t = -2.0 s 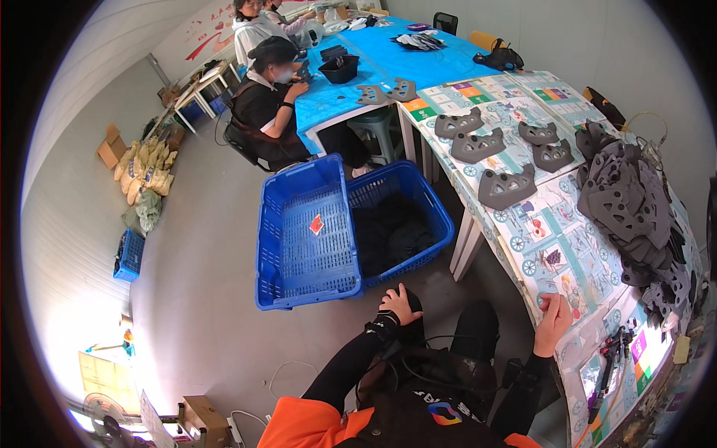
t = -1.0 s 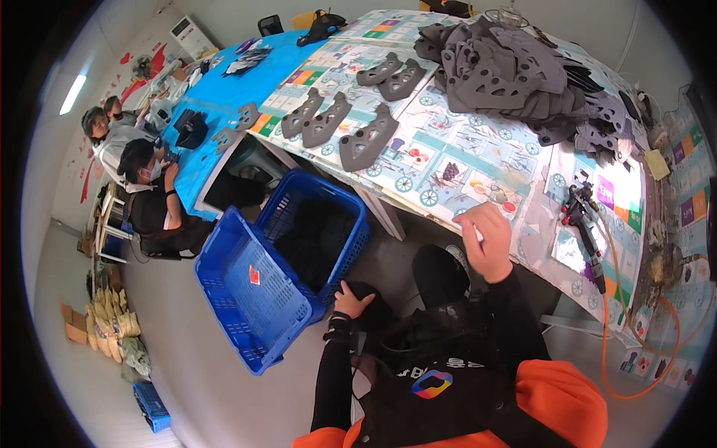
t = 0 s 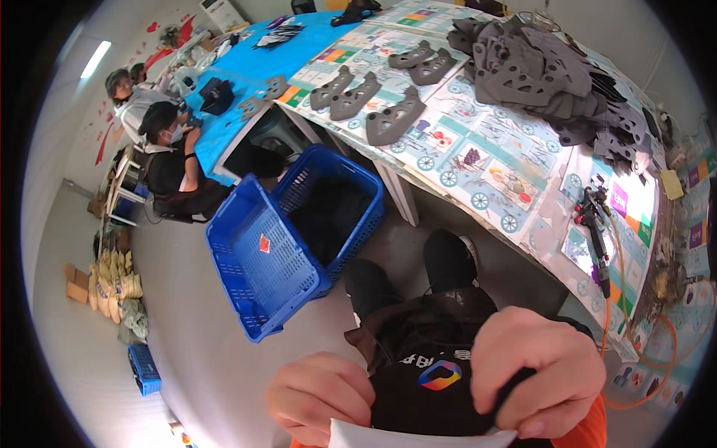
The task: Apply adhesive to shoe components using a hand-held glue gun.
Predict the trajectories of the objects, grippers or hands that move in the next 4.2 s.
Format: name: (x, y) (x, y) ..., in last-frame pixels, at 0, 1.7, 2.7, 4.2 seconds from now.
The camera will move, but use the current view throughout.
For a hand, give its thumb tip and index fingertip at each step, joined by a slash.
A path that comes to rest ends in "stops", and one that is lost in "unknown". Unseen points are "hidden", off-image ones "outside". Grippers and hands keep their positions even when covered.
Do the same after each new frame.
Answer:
gray shoe panel with cutouts: hidden hidden (515, 137) (514, 186)
left hand: outside/(357, 436) (514, 223)/(520, 213) (458, 166)/(466, 163) (457, 310)/(454, 307)

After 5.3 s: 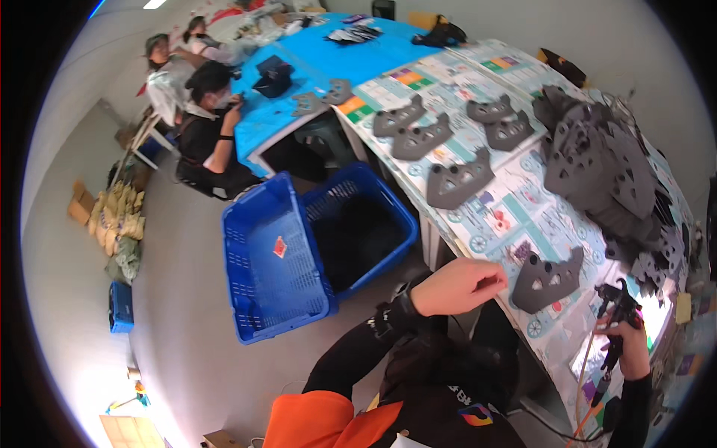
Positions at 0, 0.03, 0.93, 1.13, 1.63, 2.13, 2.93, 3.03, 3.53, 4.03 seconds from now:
black and red glue spray gun: (618, 314) (621, 313) (568, 302) (567, 304) (562, 308) (561, 306) (574, 305) (577, 303) (587, 295) (592, 290)
left hand: (498, 292)/(501, 287) (507, 285)/(509, 280) stops
right hand: (618, 327)/(612, 315) (618, 329)/(612, 316) (568, 327)/(556, 313) (566, 327)/(556, 314) (557, 329)/(554, 313) (556, 328)/(551, 307) (567, 327)/(567, 310) (569, 326)/(567, 309) (580, 317)/(578, 305) (585, 316)/(584, 302)

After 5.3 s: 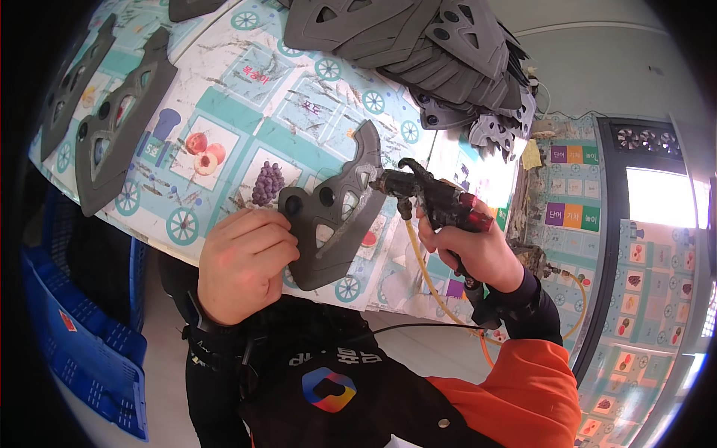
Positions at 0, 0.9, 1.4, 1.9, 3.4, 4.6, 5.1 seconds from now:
black and red glue spray gun: (439, 202) (435, 215) (424, 225) (422, 248) (459, 202) (459, 219) (459, 219)
left hand: (280, 256)/(286, 254) (277, 255)/(286, 252) (279, 255)/(288, 252) (275, 251)/(286, 252) (282, 220)/(275, 170) unknown
right hand: (434, 242)/(422, 210) (431, 252)/(416, 216) (420, 262)/(407, 233) (418, 281)/(403, 254) (457, 226)/(464, 204) (432, 284)/(434, 276) (432, 283)/(433, 277)

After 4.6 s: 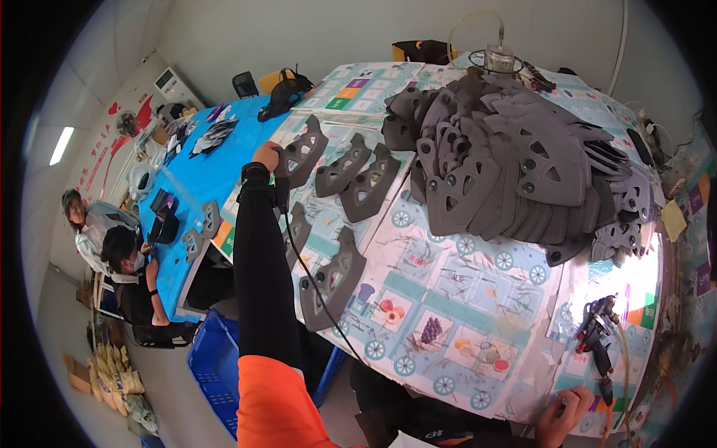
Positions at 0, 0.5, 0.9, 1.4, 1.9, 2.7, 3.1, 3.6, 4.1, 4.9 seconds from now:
gray shoe panel with cutouts: (303, 155) (288, 156) (299, 161) stops
gray shoe panel with cutouts: (462, 195) (462, 195) (462, 195) (462, 195) (467, 182) (481, 351) (490, 356) (480, 354) stops
left hand: (274, 152)/(280, 149) (289, 179)/(282, 172) (315, 184)/(311, 194) (297, 182)/(288, 184) (458, 220)/(420, 189) (456, 386)/(469, 362) (471, 405)/(481, 388) outside unknown
right hand: (563, 398)/(566, 391) (563, 398)/(563, 392) (558, 405)/(560, 399) (555, 406)/(557, 400) stops

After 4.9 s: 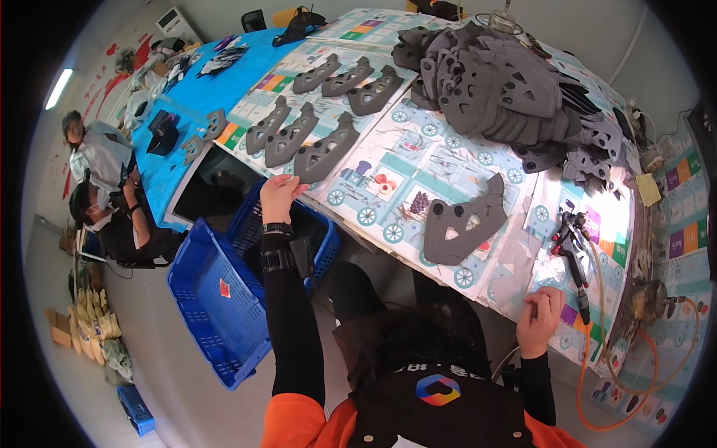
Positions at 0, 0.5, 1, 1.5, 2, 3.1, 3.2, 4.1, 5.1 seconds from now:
left hand: (296, 176)/(292, 175) (300, 175)/(296, 175) (373, 207)/(379, 218) (425, 224)/(429, 202) (434, 218)/(436, 206) stops

